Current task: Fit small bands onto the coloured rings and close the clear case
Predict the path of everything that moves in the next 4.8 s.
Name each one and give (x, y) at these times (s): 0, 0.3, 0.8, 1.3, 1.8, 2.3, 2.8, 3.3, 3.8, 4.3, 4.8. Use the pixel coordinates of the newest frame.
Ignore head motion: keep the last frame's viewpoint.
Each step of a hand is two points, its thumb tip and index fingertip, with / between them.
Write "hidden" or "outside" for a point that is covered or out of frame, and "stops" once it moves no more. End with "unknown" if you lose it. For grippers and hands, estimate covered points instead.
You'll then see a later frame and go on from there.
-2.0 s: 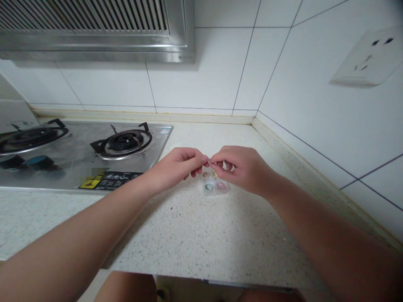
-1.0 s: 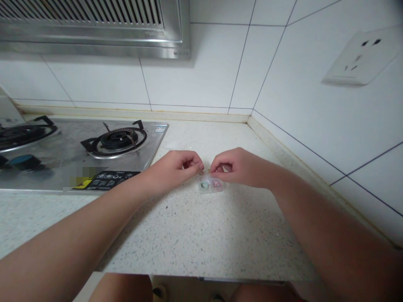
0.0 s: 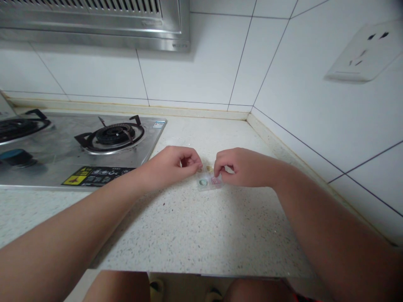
right hand: (223, 175)/(218, 179) (224, 177)/(220, 186) (222, 177)/(220, 184) (221, 176)/(219, 183) (220, 177)/(219, 184) (220, 177)/(221, 184) (220, 176)/(220, 182) (219, 178)/(224, 185) (218, 178)/(228, 183) stops

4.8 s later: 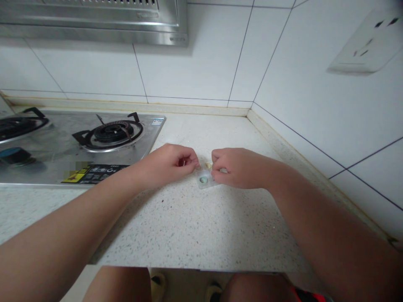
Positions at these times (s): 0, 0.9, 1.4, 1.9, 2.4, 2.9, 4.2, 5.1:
left hand: (194, 167)/(194, 171) (194, 167)/(195, 171) (196, 167)/(195, 172) (196, 167)/(194, 172) (196, 167)/(195, 172) (191, 170)/(198, 168) (190, 175)/(198, 171) (191, 176)/(195, 175)
right hand: (214, 171)/(226, 177) (213, 176)/(208, 182) (211, 182)/(207, 188) (210, 183)/(208, 189) (210, 184)/(208, 190) (219, 160)/(213, 166) (214, 168)/(218, 172) (213, 168)/(219, 173)

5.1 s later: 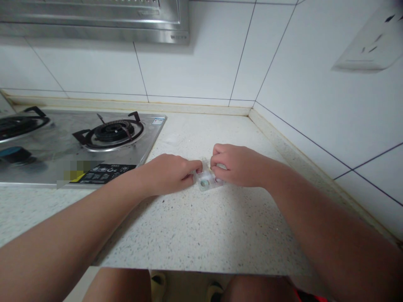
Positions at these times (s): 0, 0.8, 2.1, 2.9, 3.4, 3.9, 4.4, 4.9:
right hand: (214, 168)/(220, 173) (218, 163)/(217, 170) (214, 166)/(221, 172) (209, 169)/(220, 173) (208, 170)/(220, 174) stops

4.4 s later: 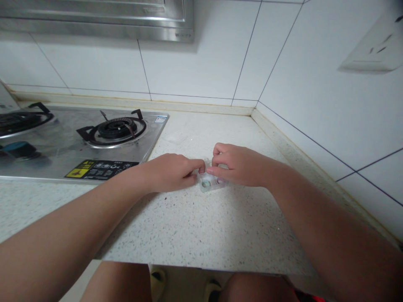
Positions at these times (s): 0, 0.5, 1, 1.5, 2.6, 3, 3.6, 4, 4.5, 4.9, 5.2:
clear plastic case lid: hidden hidden hidden hidden (180, 140) (180, 140) (180, 140) (181, 141) (192, 133) (226, 137) (226, 132)
left hand: (196, 177)/(197, 177) (195, 176)/(194, 176) (193, 177)/(194, 177) (193, 175)/(193, 176) (188, 161)/(194, 156) (168, 137)/(172, 132) (170, 146)/(171, 147) (171, 146)/(172, 147) (182, 137)/(179, 139) (195, 141)/(193, 144) (196, 140)/(195, 144)
right hand: (208, 170)/(220, 175) (209, 171)/(219, 174) (208, 172)/(220, 176) (211, 167)/(223, 175) (222, 154)/(221, 156) (229, 150)/(229, 153) (227, 152)/(226, 155) (227, 154)/(226, 156) (224, 153)/(223, 155) (214, 166)/(216, 125) (213, 166)/(215, 123)

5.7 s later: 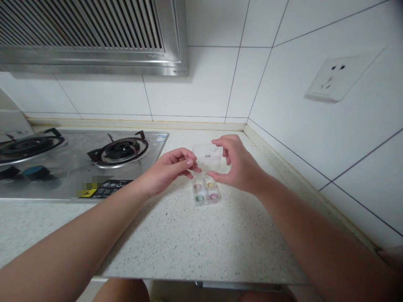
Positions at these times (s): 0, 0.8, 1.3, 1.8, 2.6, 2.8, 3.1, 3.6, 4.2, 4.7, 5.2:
clear compartment case with coloured rings: (207, 191) (207, 191) (207, 191) (204, 191) (205, 192) (204, 192) (206, 190) (206, 178) (206, 172) (204, 170) (206, 168)
clear plastic case lid: (207, 159) (205, 168) (206, 183) (204, 187) (205, 188) (205, 188) (208, 184) (208, 173) (207, 166) (204, 164) (204, 163)
left hand: (194, 161)/(194, 162) (198, 168)/(193, 176) (196, 196)/(193, 174) (197, 209)/(196, 181) (200, 207)/(193, 183) (201, 208)/(195, 182) (201, 211)/(195, 182) (201, 192)/(197, 170) (202, 167)/(200, 162) (197, 159)/(202, 162) (197, 161)/(200, 159)
right hand: (211, 173)/(213, 143) (210, 185)/(205, 154) (213, 201)/(206, 173) (212, 206)/(203, 178) (212, 207)/(205, 179) (212, 207)/(204, 179) (210, 198)/(206, 173) (211, 165)/(211, 170) (208, 159)/(209, 159) stops

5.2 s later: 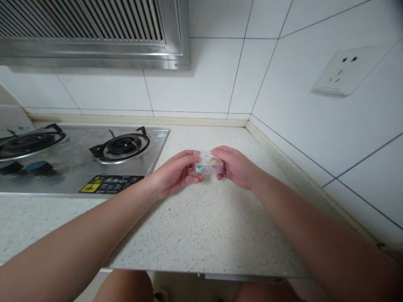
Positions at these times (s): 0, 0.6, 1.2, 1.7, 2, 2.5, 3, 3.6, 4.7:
left hand: (200, 157)/(203, 155) (200, 158)/(201, 151) (199, 159)/(199, 148) (198, 159)/(198, 153) (198, 159)/(199, 153) (198, 159)/(200, 154) (199, 161)/(200, 155) (200, 164)/(200, 153) (198, 154)/(197, 158)
right hand: (212, 152)/(212, 156) (212, 151)/(212, 154) (211, 160)/(210, 150) (213, 162)/(211, 148) (213, 163)/(212, 150) (213, 162)/(212, 151) (213, 164)/(214, 155) (219, 163)/(214, 153) (215, 157)/(212, 146)

